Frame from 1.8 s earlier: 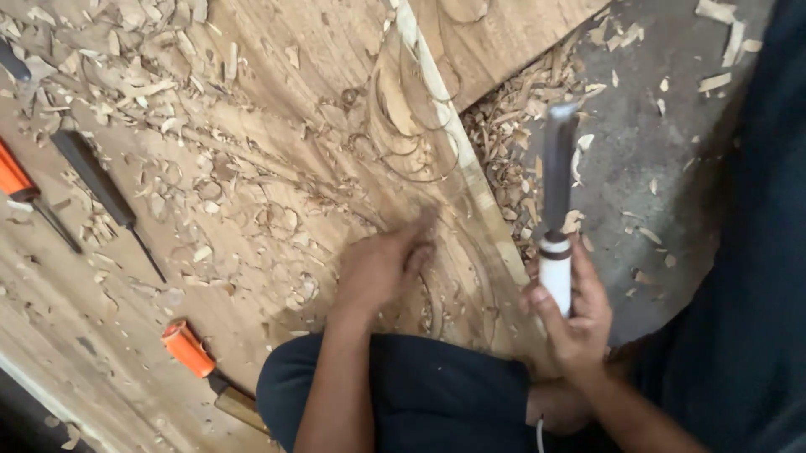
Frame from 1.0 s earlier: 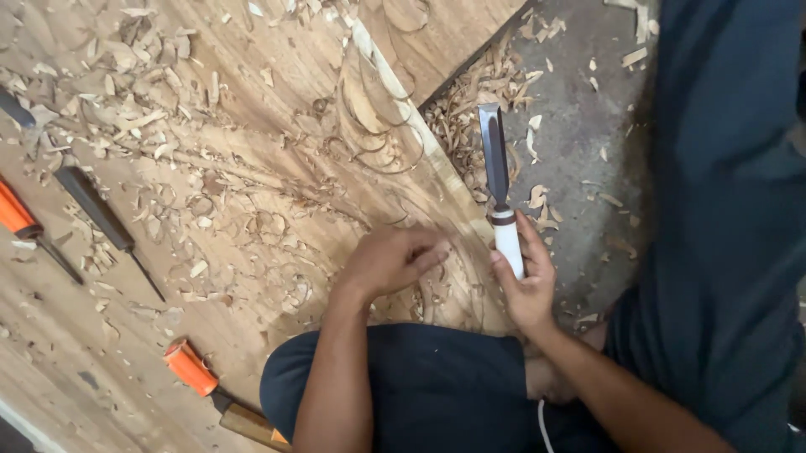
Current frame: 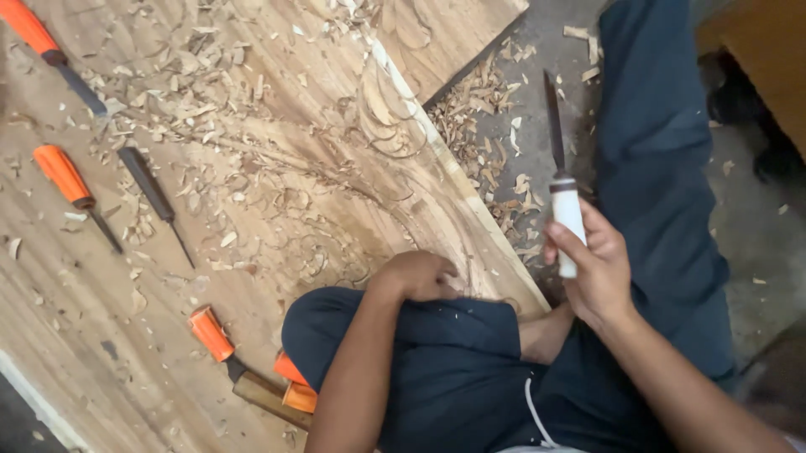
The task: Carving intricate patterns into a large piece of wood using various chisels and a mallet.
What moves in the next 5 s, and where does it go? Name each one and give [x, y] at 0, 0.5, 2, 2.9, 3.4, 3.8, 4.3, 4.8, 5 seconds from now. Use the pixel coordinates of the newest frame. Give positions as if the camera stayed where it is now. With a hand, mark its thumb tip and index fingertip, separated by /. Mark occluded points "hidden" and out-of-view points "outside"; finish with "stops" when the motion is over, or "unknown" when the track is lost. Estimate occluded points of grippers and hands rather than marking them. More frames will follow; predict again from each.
white-handled wide chisel: [562, 179] [534, 248] [498, 271] [305, 189] [398, 168] [427, 233] [402, 244] [484, 307] [437, 293]
bunch of orange-handled chisels and a hammer: [267, 375] [267, 375] [129, 331] [140, 313] stops
left hand: [455, 297]/[459, 274] [260, 407]/[208, 425] [151, 333]/[56, 336] outside unknown
right hand: [553, 227]/[561, 191] [527, 294]/[525, 268] [495, 316]/[492, 289] [325, 257]/[323, 229] [392, 231]/[398, 217] [406, 282]/[411, 255] [409, 269]/[416, 235] [468, 330]/[479, 310] [433, 316]/[443, 291]

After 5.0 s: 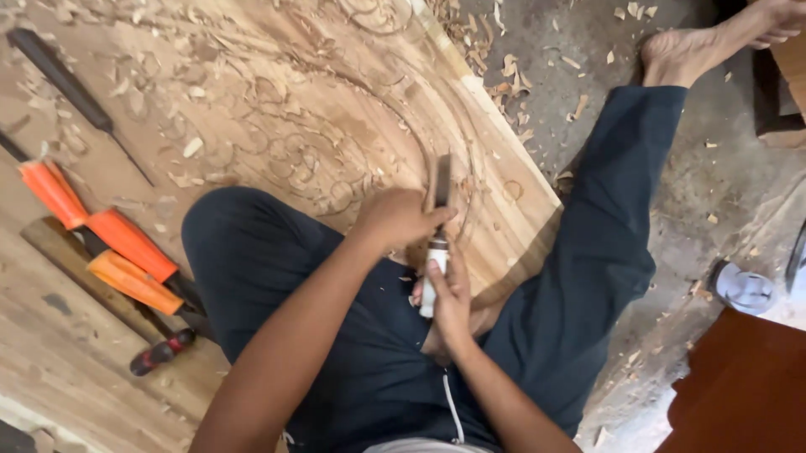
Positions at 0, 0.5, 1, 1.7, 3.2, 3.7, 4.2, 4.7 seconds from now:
white-handled wide chisel: [438, 239] [426, 252] [430, 242] [433, 245] [460, 195] [482, 195] [503, 198] [510, 194]
left hand: [447, 218]/[411, 224] [451, 226]/[421, 239] [453, 213]/[429, 232] [449, 210]/[428, 232] [359, 122]/[326, 76] [388, 240]/[402, 223] [424, 222]/[436, 216] [442, 190]/[446, 162]
right hand: [433, 267]/[446, 241] [418, 273]/[435, 246] [422, 266]/[436, 238] [427, 270]/[439, 241] [446, 230]/[458, 201] [465, 226]/[472, 206] [478, 225]/[487, 207] [486, 221]/[494, 207]

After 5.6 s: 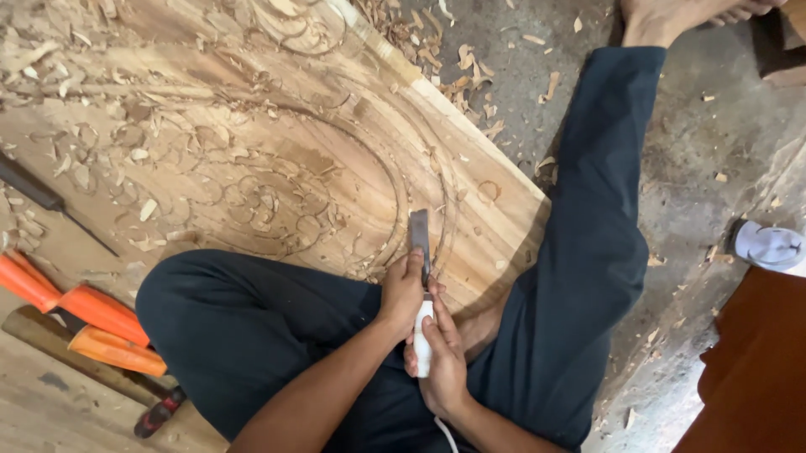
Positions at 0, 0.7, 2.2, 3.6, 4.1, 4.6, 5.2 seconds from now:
white-handled wide chisel: [423, 292] [426, 278] [450, 285] [426, 297] [424, 293] [424, 299] [424, 292]
left hand: [416, 249]/[430, 271] [412, 238]/[429, 259] [447, 252]/[457, 273] [411, 252]/[423, 269] [419, 261]/[434, 285] [414, 255]/[429, 277] [412, 250]/[428, 269]
right hand: [428, 320]/[433, 290] [433, 304]/[433, 270] [443, 328]/[458, 290] [428, 330]/[436, 291] [428, 337]/[439, 296] [422, 332]/[435, 294] [438, 340]/[443, 306]

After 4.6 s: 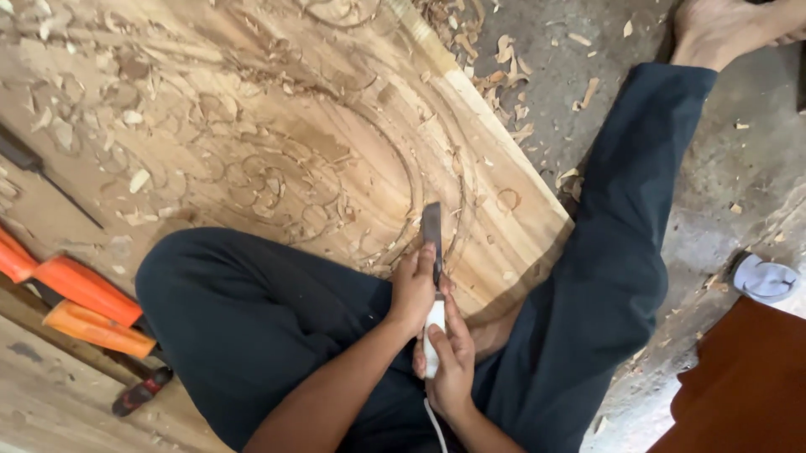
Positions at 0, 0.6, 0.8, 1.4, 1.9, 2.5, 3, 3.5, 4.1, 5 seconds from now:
white-handled wide chisel: [436, 288] [437, 281] [439, 281] [443, 262] [440, 282] [443, 271] [444, 272] [448, 270] [451, 274] [440, 279]
left hand: [429, 242]/[442, 266] [428, 236]/[442, 258] [426, 233]/[438, 254] [421, 224]/[438, 238] [427, 235]/[442, 262] [430, 230]/[445, 252] [430, 225]/[445, 248] [432, 233]/[447, 262] [434, 222]/[446, 234] [433, 237]/[445, 258]
right hand: [432, 324]/[448, 284] [448, 332]/[456, 299] [464, 327]/[460, 299] [470, 302]/[472, 275] [445, 321]/[451, 283] [449, 310]/[453, 274] [481, 337]/[482, 311] [489, 337]/[479, 319] [502, 350]/[487, 324] [446, 319]/[453, 280]

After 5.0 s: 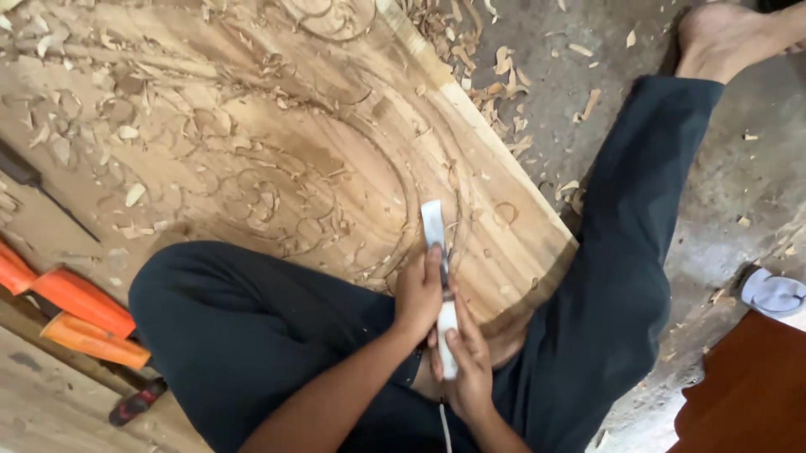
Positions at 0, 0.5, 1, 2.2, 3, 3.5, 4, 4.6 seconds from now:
white-handled wide chisel: [445, 288] [447, 288] [440, 280] [445, 274] [468, 281] [439, 307] [441, 307] [451, 130]
left hand: [438, 246]/[450, 268] [435, 244]/[449, 268] [428, 242]/[443, 262] [429, 236]/[446, 254] [459, 243]/[474, 247] [429, 269]/[445, 291] [431, 268]/[446, 286] [475, 149]/[482, 124]
right hand: [450, 329]/[458, 289] [452, 325]/[457, 287] [444, 324]/[452, 280] [464, 314]/[466, 282] [467, 334]/[470, 294] [445, 354]/[451, 316] [446, 351]/[454, 313] [572, 232]/[562, 177]

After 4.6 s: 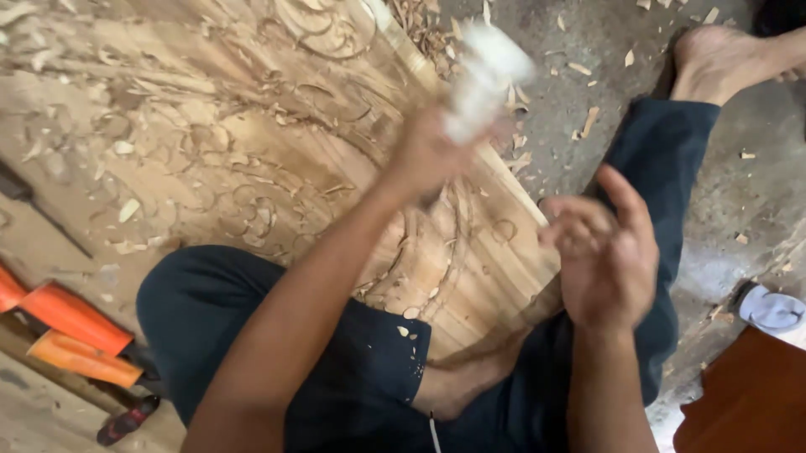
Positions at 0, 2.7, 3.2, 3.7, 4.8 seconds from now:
white-handled wide chisel: [463, 120] [402, 104] [413, 129] [418, 108] [398, 78]
left hand: [490, 141]/[498, 112] [421, 81]/[414, 69] [431, 100]/[421, 83] [443, 94]/[437, 83] [412, 37]/[420, 48]
right hand: [603, 238]/[589, 174] [337, 5]/[340, 52] unknown

